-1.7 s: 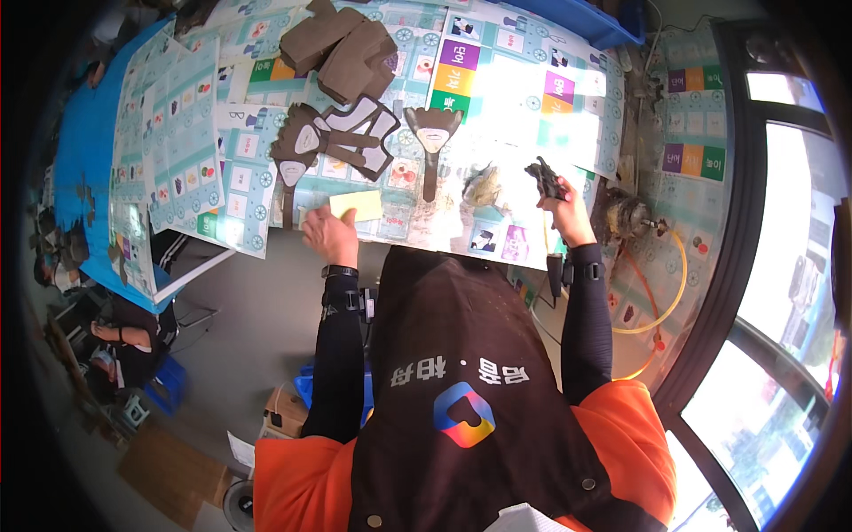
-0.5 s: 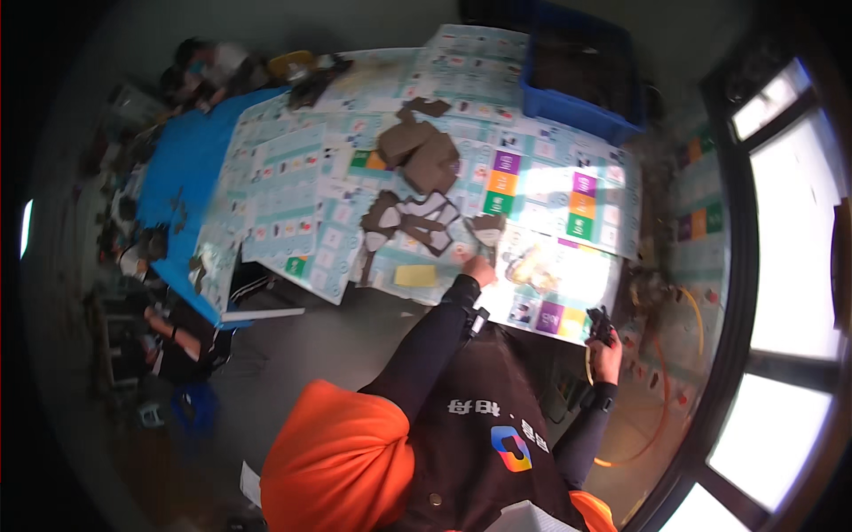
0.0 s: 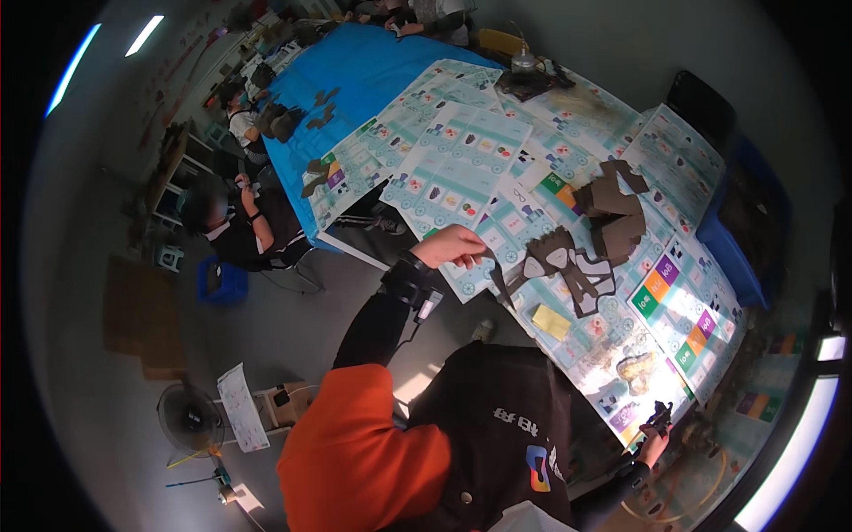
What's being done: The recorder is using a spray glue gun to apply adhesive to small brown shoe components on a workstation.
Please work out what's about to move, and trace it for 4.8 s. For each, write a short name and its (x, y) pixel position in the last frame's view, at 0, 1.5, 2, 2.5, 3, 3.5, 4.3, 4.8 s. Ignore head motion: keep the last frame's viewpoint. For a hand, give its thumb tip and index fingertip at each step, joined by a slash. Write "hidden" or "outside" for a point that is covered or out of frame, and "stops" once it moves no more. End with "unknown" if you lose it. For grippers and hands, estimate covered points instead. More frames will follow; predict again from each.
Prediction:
black spray glue gun: (659, 420) (635, 394) (652, 412) (661, 430) (667, 407) (663, 399) (657, 384) (651, 385)
yellow rectangular card: (551, 322) (551, 322) (551, 322) (551, 322) (551, 322) (551, 322) (554, 324) (584, 351)
brown Y-shaped shoe piece: (501, 279) (334, 181) (334, 181) (334, 181) (334, 181) (334, 181) hidden hidden
brown Y-shaped shoe piece: (555, 257) (555, 257) (555, 257) (555, 257) (553, 248) (630, 302) (624, 328) (624, 328)
left hand: (482, 247)/(484, 252) (363, 310)/(363, 314) (504, 294)/(495, 296) (569, 270)/(562, 274) (560, 274)/(547, 275) (635, 309)/(631, 319) (549, 331)/(538, 319) (578, 341)/(578, 339)
right hand: (649, 429)/(654, 420) (621, 405)/(622, 406) (644, 424)/(648, 417) (653, 443)/(657, 430) (659, 416)/(662, 409) (654, 411)/(656, 406) (648, 401)/(654, 388) (643, 401)/(648, 388)

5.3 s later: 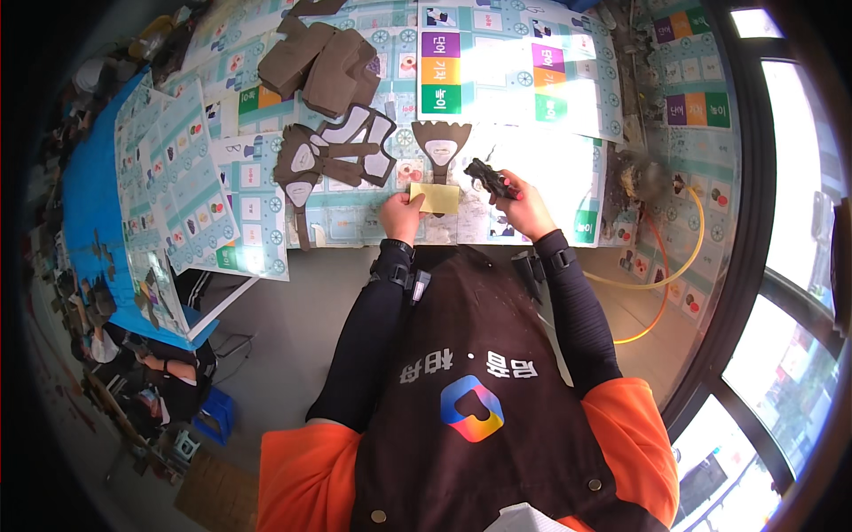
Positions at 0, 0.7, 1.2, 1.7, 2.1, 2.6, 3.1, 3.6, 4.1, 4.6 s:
black spray glue gun: (489, 178) (476, 177) (480, 177) (476, 188) (476, 175) (492, 164) (487, 166) (499, 156) (505, 157) (474, 154)
right hand: (494, 198)/(497, 181) (486, 191)/(484, 180) (491, 199)/(488, 179) (490, 199)/(482, 181) (487, 193)/(480, 178) (495, 186)/(490, 168) (498, 180)/(494, 166) (505, 175)/(505, 163) (506, 181)/(504, 166) (481, 173)/(480, 157)

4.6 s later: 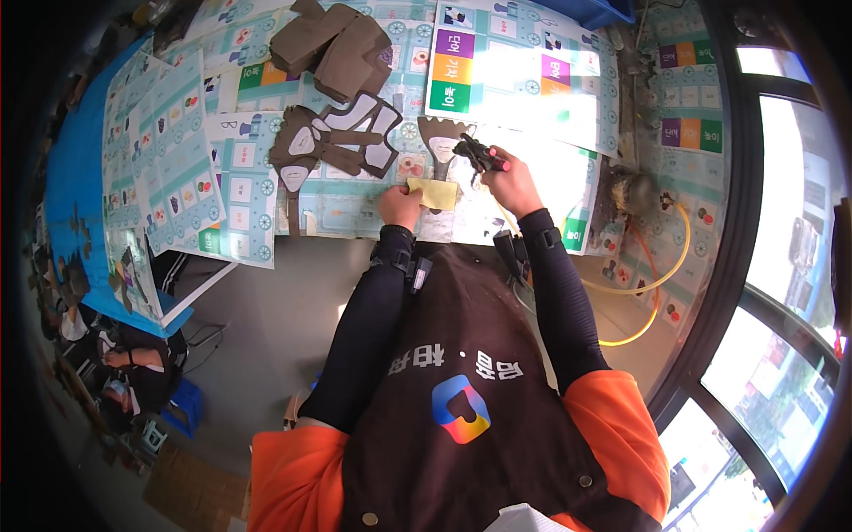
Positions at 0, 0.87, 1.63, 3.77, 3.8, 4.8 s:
black spray glue gun: (478, 154) (466, 147) (472, 156) (567, 196) stops
yellow rectangular card: (433, 194) (434, 193) (435, 194) hidden hidden (315, 205)
brown Y-shaped shoe piece: (442, 145) (442, 145) (442, 145) (479, 250) (469, 249) (156, 107)
left hand: (419, 188)/(414, 194) (420, 188)/(415, 195) (419, 189)/(412, 195) (467, 234)/(458, 228) (464, 234)/(454, 228) (114, 123)/(124, 129)
right hand: (488, 173)/(487, 158) (476, 155)/(468, 141) (486, 160)/(479, 152) (581, 239)/(583, 230) (579, 239)/(581, 231) (399, 224)/(408, 213)

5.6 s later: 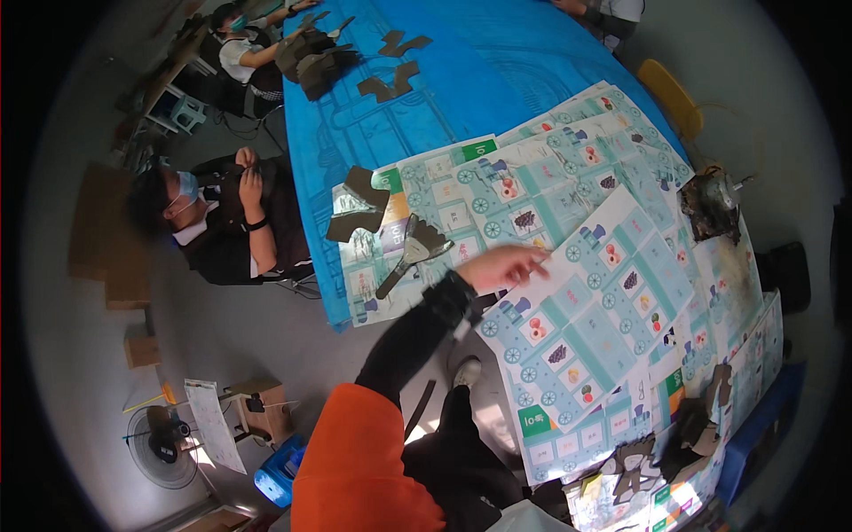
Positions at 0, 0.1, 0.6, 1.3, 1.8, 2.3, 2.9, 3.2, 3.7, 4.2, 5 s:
yellow rectangular card: (591, 486) (591, 486) (591, 486) (591, 486) (591, 486) (591, 486) (592, 484) (592, 484) (593, 522) (599, 528) (599, 527)
brown Y-shaped shoe piece: (633, 455) (633, 455) (633, 455) (633, 455) (646, 475) (625, 518) (627, 509) stops
left hand: (532, 254)/(548, 257) (556, 340)/(568, 345) outside (628, 467)/(630, 452) (639, 492)/(646, 482) (636, 525)/(640, 518) (587, 485)/(593, 472) (589, 482)/(592, 475) (594, 522)/(595, 514) (601, 526)/(597, 525) (603, 524)/(597, 524)
right hand: (599, 490)/(601, 487) (601, 495)/(602, 491) outside outside outside outside outside outside outside outside outside

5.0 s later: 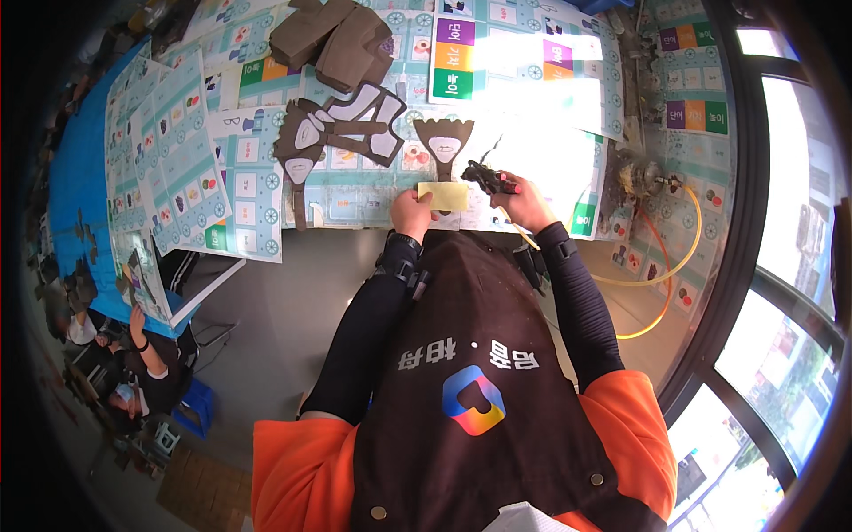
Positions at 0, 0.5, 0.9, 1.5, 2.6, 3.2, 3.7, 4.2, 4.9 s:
black spray glue gun: (487, 178) (482, 176) (480, 176) (475, 174) (492, 154) (495, 158) (487, 168) (471, 151) (452, 130)
right hand: (497, 200)/(492, 185) (492, 192)/(490, 182) (494, 196)/(491, 180) (489, 190)/(485, 179) (502, 168)/(501, 154) (504, 171)/(502, 155) (497, 181)/(494, 166) (481, 165)/(482, 154) (464, 142)/(462, 131)

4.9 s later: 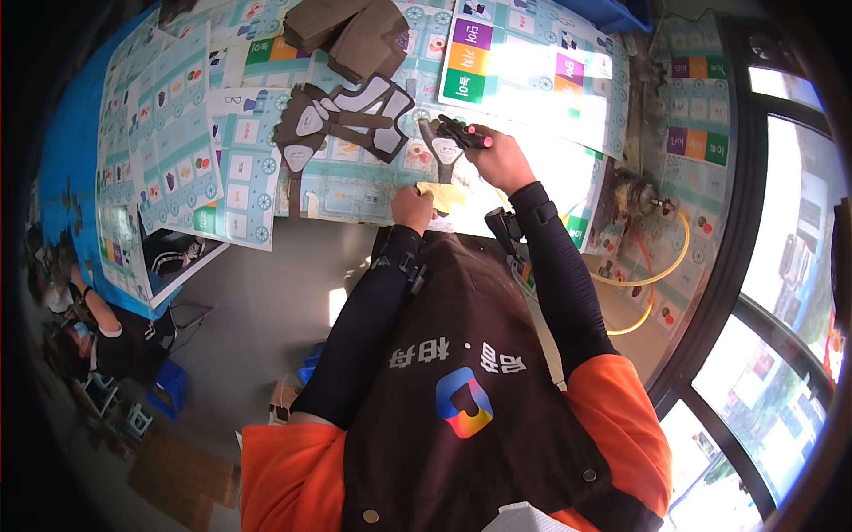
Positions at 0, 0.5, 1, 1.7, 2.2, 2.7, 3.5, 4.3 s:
black spray glue gun: (461, 133) (468, 150) (474, 162) (486, 168) (566, 184) (568, 204) (562, 195) (562, 195)
yellow rectangular card: (443, 197) (442, 196) (442, 197) (442, 197) (308, 173) stops
brown Y-shaped shoe piece: (446, 148) (446, 148) (446, 148) (446, 148) (446, 148) (444, 147) (249, 84) hidden
left hand: (429, 191)/(426, 199) (429, 190)/(425, 200) (430, 191)/(427, 200) (428, 192)/(424, 202) (406, 188)/(382, 187) (448, 208)/(443, 205) (176, 84)/(182, 90) (174, 217)/(186, 209)
right hand: (473, 147)/(472, 137) (483, 155)/(483, 153) (488, 169)/(488, 164) (501, 182)/(497, 169) (564, 203)/(579, 185) (580, 237)/(588, 224) (548, 285)/(552, 282) (534, 220)/(539, 214)

